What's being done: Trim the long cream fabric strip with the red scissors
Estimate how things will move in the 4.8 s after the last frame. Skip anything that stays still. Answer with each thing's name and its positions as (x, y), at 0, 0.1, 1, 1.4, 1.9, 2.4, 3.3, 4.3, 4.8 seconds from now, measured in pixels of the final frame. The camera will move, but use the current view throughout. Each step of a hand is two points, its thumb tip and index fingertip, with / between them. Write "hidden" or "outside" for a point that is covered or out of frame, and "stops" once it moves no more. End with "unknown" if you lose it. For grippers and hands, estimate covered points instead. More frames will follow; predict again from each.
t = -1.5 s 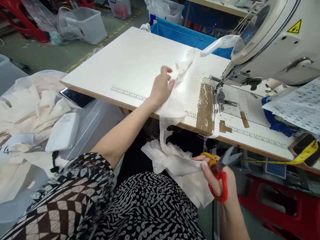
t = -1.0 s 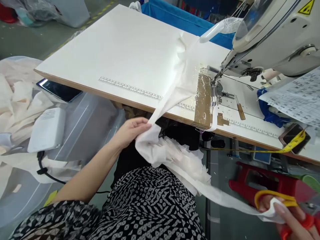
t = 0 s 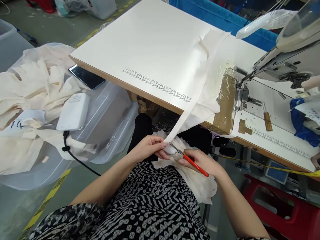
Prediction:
red-handled scissors: (189, 159) (189, 160) (185, 158) (187, 155) (197, 163) (194, 166) (188, 160) (187, 161) (189, 158)
long cream fabric strip: (205, 93) (205, 93) (205, 93) (205, 93) (203, 98) (164, 96) (166, 102) stops
left hand: (170, 143)/(169, 149) (170, 143)/(169, 149) (172, 144)/(169, 150) (170, 142)/(169, 147) (183, 122)/(180, 125) (155, 150)/(160, 149) (172, 143)/(171, 148) stops
right hand: (178, 163)/(192, 162) (178, 162)/(191, 162) (176, 157)/(191, 157) (178, 156)/(192, 157) (184, 162)/(194, 165) (182, 167)/(192, 169) (178, 165)/(190, 165) (177, 161)/(190, 163) (176, 159)/(185, 159)

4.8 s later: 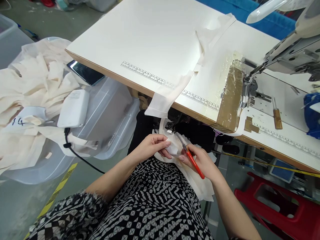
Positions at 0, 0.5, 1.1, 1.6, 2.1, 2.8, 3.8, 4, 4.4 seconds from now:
red-handled scissors: (190, 156) (188, 155) (185, 158) (244, 175) (216, 164) (189, 153) (184, 151) (184, 151) (181, 148)
long cream fabric strip: (167, 97) (174, 93) (177, 97) (175, 139) (180, 175) (170, 149) (167, 148) stops
left hand: (174, 142)/(171, 148) (176, 75)/(171, 70) (188, 77)/(184, 77) (182, 73)/(178, 65) (171, 133)/(170, 129) (168, 139)/(166, 142) (166, 135)/(162, 141) stops
right hand: (177, 157)/(186, 158) (180, 152)/(183, 153) (178, 156)/(181, 158) (224, 164)/(222, 166) unknown

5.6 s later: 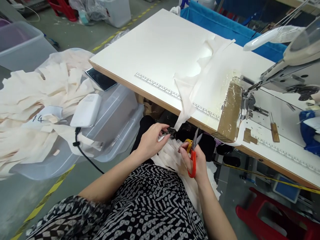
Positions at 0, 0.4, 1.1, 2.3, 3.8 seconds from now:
red-handled scissors: (193, 152) (196, 155) (189, 136) (202, 176) (192, 168)
long cream fabric strip: (194, 80) (194, 80) (193, 84) (178, 111) (179, 156)
left hand: (170, 135)/(170, 128) (189, 119)/(190, 106) (185, 107)/(180, 108) (188, 155)/(182, 160) (183, 152)/(175, 157)
right hand: (180, 148)/(182, 149) (185, 150)/(185, 148) (179, 131)/(182, 132) (192, 178)/(199, 181) (183, 167)/(196, 170)

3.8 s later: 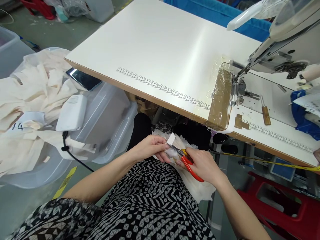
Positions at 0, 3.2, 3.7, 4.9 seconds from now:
red-handled scissors: (186, 160) (172, 149) (205, 165) (209, 134)
long cream fabric strip: (173, 149) (166, 141) (174, 145) (185, 127)
left hand: (174, 145)/(168, 150) (157, 142)/(157, 144) (173, 137)/(169, 140) (187, 115)/(180, 126)
right hand: (177, 159)/(191, 161) (171, 136)/(173, 126) (189, 160)/(198, 163) (191, 141)/(210, 144)

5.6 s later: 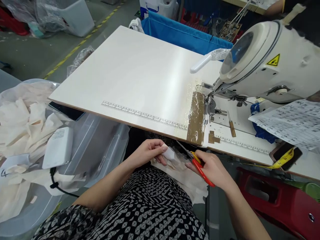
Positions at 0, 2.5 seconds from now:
red-handled scissors: (197, 163) (240, 121)
long cream fabric strip: (170, 155) (182, 128)
right hand: (186, 163)/(200, 166) (301, 146)/(287, 144)

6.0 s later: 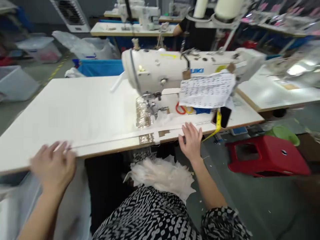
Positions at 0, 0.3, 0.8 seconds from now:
long cream fabric strip: (127, 138) (130, 145) (116, 162)
left hand: (79, 148)/(75, 137) (82, 157)/(78, 155) (86, 189)/(84, 183)
right hand: (180, 135)/(181, 126) (176, 140)/(175, 137) (151, 181)/(149, 179)

